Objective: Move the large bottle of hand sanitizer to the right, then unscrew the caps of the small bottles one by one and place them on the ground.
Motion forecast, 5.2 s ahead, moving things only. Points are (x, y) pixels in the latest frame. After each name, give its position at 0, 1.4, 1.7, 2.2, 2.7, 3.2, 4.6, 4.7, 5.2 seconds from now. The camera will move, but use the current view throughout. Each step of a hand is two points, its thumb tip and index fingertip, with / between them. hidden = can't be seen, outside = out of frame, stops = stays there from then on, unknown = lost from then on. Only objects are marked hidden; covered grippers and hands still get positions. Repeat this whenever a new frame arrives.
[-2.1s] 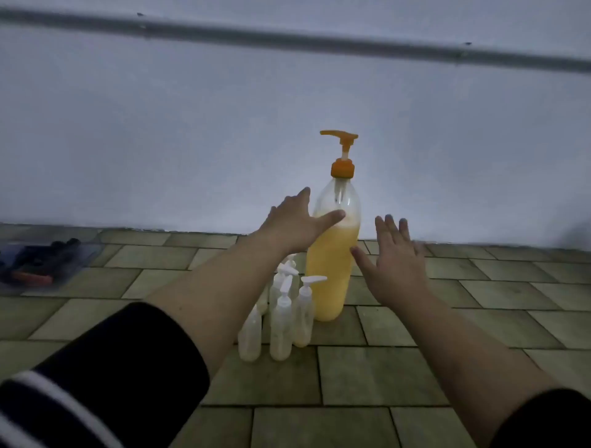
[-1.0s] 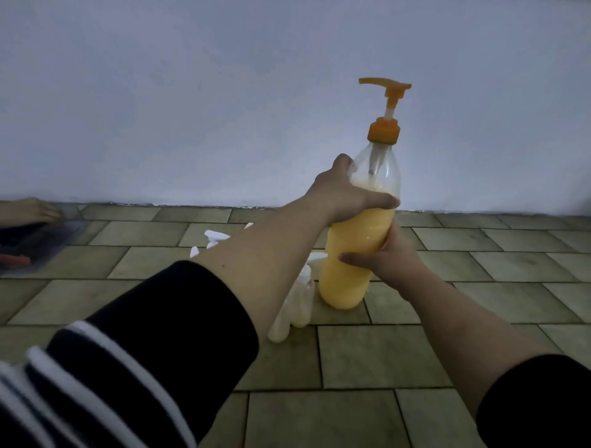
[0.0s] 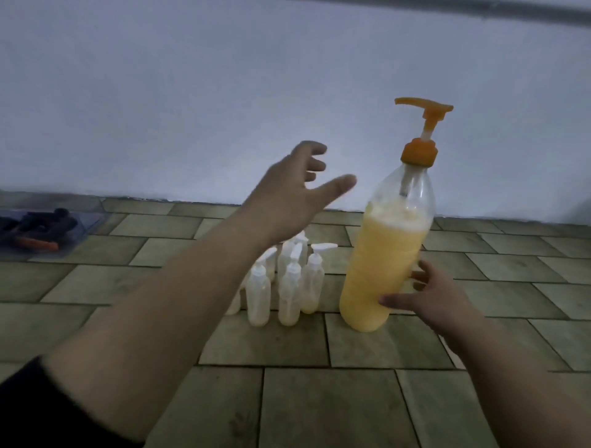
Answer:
small clear plastic bottle: (290, 298) (313, 303) (317, 316) (307, 306) (300, 310) stops
small clear plastic bottle: (259, 298) (259, 298) (259, 298) (259, 298) (258, 295) (260, 293) (282, 302) (276, 301) (269, 303)
small white pump cap: (295, 261) (326, 264) (334, 276) (431, 285) (382, 352) (370, 333) stops
small white pump cap: (261, 263) (261, 263) (261, 263) (261, 263) (261, 263) (263, 263) (303, 264) (310, 245) (415, 311)
left hand: (355, 176)/(330, 147) (331, 320)/(329, 304) (336, 327)/(329, 295) (320, 314)/(309, 302) (266, 300)/(237, 282) (273, 291)/(259, 282) (300, 308)/(286, 277) (287, 310)/(275, 282) (283, 308)/(266, 284)
right hand: (372, 297)/(407, 260) (309, 285)/(329, 229) (317, 298)/(339, 235) (432, 281)/(458, 269) (374, 367)/(384, 356) (357, 321)/(357, 318) (295, 256)/(290, 248) (315, 235)/(306, 226) (436, 304)/(438, 310)

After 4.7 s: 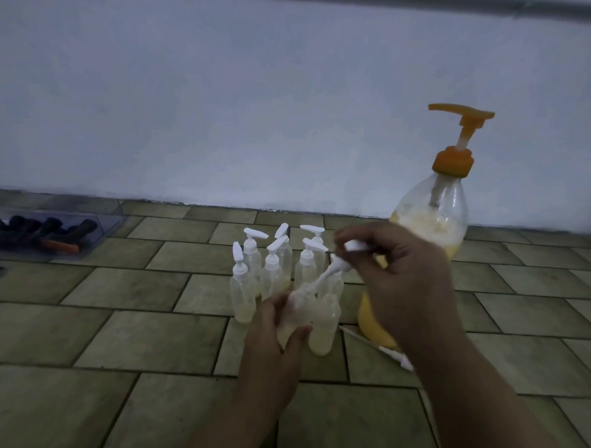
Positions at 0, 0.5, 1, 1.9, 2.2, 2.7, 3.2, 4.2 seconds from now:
small clear plastic bottle: (243, 296) (243, 296) (241, 295) (271, 317) (282, 325) (247, 320) (251, 317) (251, 317)
small clear plastic bottle: (253, 263) (253, 263) (253, 263) (253, 263) (253, 263) (253, 263) (253, 263) (282, 248)
small white pump cap: (340, 263) (450, 333) (371, 362) stops
small white pump cap: (239, 261) (239, 261) (239, 261) (299, 276) (322, 278) (447, 327) (390, 359) hidden
small white pump cap: (251, 238) (251, 238) (251, 238) (251, 238) (251, 238) (251, 238) (251, 238) (326, 201)
left hand: (306, 323)/(294, 293) (301, 319)/(283, 294) (254, 295)/(234, 274) (288, 340)/(283, 291) (303, 340)/(287, 295) (260, 322)/(248, 300) (205, 275)/(201, 271) (309, 255)/(291, 217)
right hand: (340, 248)/(333, 239) (469, 325)/(470, 330) (376, 358)/(381, 350) (268, 294)/(292, 228) (290, 302)/(303, 246) (419, 319)/(445, 319) (387, 346)/(380, 350) (300, 197)/(321, 195)

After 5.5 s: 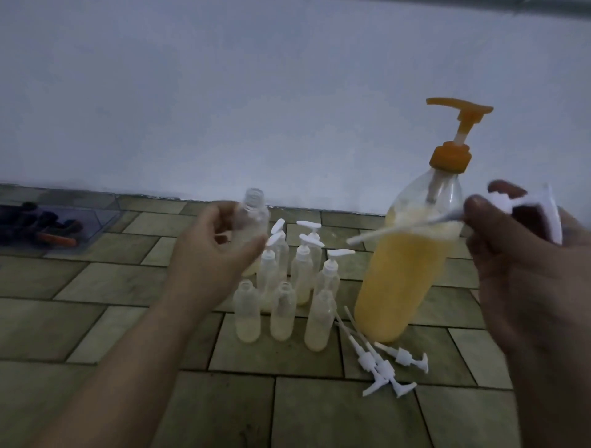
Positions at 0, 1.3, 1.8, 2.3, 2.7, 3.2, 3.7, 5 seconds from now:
small clear plastic bottle: (249, 226) (230, 289) stops
small clear plastic bottle: (268, 280) (266, 281) (267, 280) (268, 223) (282, 266) (299, 271) (293, 258) (268, 285)
small white pump cap: (489, 205) (387, 350) (384, 348) (384, 348) (384, 348) (384, 348) (384, 348) hidden
small white pump cap: (270, 248) (270, 248) (270, 248) (250, 173) (310, 218) (331, 222) (411, 187) (380, 366)
left hand: (265, 234)/(250, 210) (276, 267)/(263, 252) (277, 271)/(260, 265) (273, 207)/(269, 195) (302, 269)/(292, 236) (314, 276)/(322, 244) (317, 261)/(310, 230) (288, 247)/(266, 251)
right hand: (488, 209)/(498, 192) (378, 361)/(385, 348) (381, 344)/(386, 338) (371, 255)/(376, 248) (292, 220)/(304, 219) (307, 243)/(339, 181) (403, 193)/(418, 157) (375, 388)/(381, 360)

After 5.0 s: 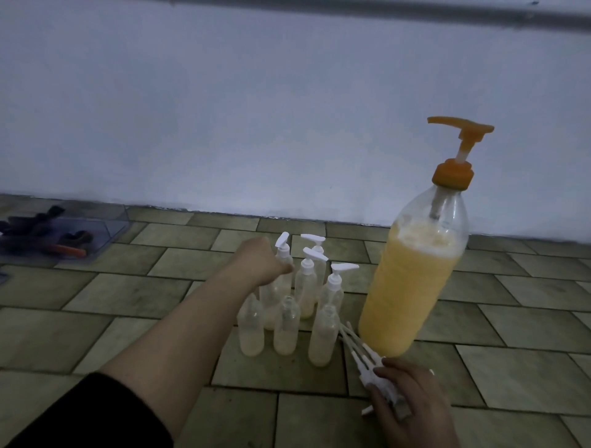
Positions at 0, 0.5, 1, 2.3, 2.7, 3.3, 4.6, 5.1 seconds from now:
small clear plastic bottle: (284, 268) (288, 263) (280, 246) (313, 301) (297, 266) (279, 265) hidden hidden
small clear plastic bottle: (306, 289) (306, 289) (306, 289) (306, 289) (306, 289) (306, 289) (301, 284) (297, 244)
small white pump cap: (283, 244) (283, 244) (275, 214) (347, 238) (441, 200) (417, 355) hidden hidden
small white pump cap: (310, 259) (310, 259) (310, 259) (310, 259) (310, 259) (310, 259) (310, 259) (304, 190)
left hand: (292, 260)/(270, 265) (293, 266)/(285, 262) (289, 238)/(278, 231) (330, 288)/(336, 272) (323, 263)/(310, 228) (285, 242)/(279, 239) (310, 270)/(296, 262) (313, 228)/(304, 213)
right hand: (380, 406)/(387, 377) (383, 367)/(377, 365) (388, 353)/(386, 350) (339, 246)/(367, 187) (463, 184)/(485, 155) (410, 348)/(419, 349) (389, 346)/(387, 340) (348, 214)/(350, 203)

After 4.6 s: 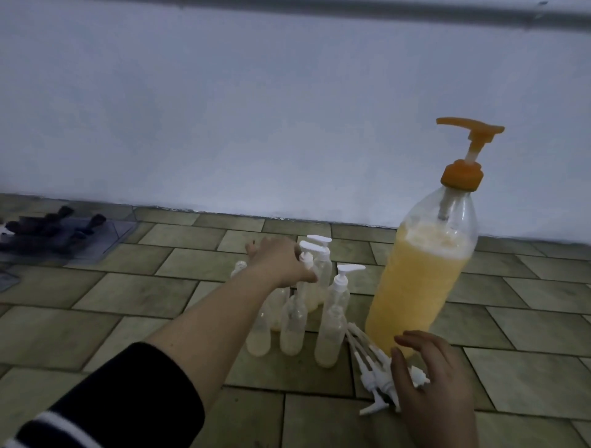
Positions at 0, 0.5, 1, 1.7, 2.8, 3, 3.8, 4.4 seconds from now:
small clear plastic bottle: (308, 285) (307, 244) (320, 284) (311, 252) (311, 301) (309, 310) stops
small clear plastic bottle: (337, 297) (337, 297) (337, 297) (337, 297) (337, 297) (337, 297) (336, 248) (355, 267)
small white pump cap: (309, 252) (312, 190) (342, 229) (463, 195) (393, 386) (389, 387) hidden hidden
small white pump cap: (344, 274) (344, 274) (344, 274) (344, 274) (344, 274) (344, 274) (341, 201) (384, 236)
left hand: (316, 270)/(303, 262) (321, 228)/(311, 214) (337, 261)/(337, 241) (328, 239)/(311, 222) (328, 297)/(325, 272) (332, 297)/(325, 274) (354, 243)/(345, 220) (380, 274)/(377, 238)
right hand: (396, 347)/(395, 341) (356, 215)/(359, 203) (335, 226)/(372, 191) (453, 189)/(485, 162) (370, 398)/(373, 377) (367, 394)/(369, 375) (373, 230)/(379, 214) (348, 238)/(388, 182)

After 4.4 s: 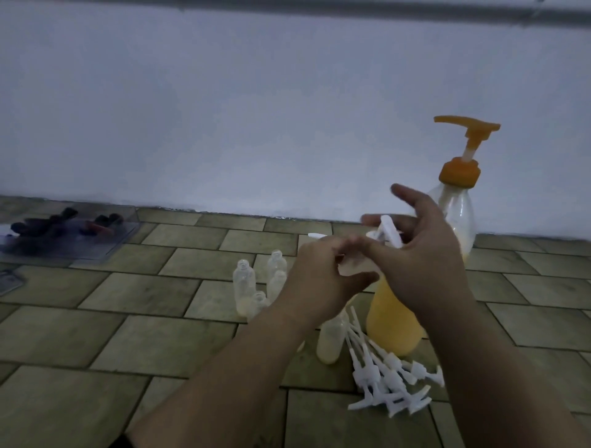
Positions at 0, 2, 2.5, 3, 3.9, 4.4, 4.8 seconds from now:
small clear plastic bottle: (356, 263) (330, 292) stops
small clear plastic bottle: hidden hidden (322, 262) (322, 256) (340, 247) (333, 239) (346, 243)
small white pump cap: (383, 233) hidden (391, 383) hidden hidden hidden hidden
small white pump cap: (318, 236) (318, 236) (318, 236) (323, 222) (365, 193) (356, 183) (374, 184)
left hand: (380, 270)/(376, 236) (336, 248)/(329, 249) (329, 264)/(327, 251) (336, 249)/(325, 243) (358, 240)/(352, 207) (348, 228)/(351, 205) (359, 244)/(359, 217)

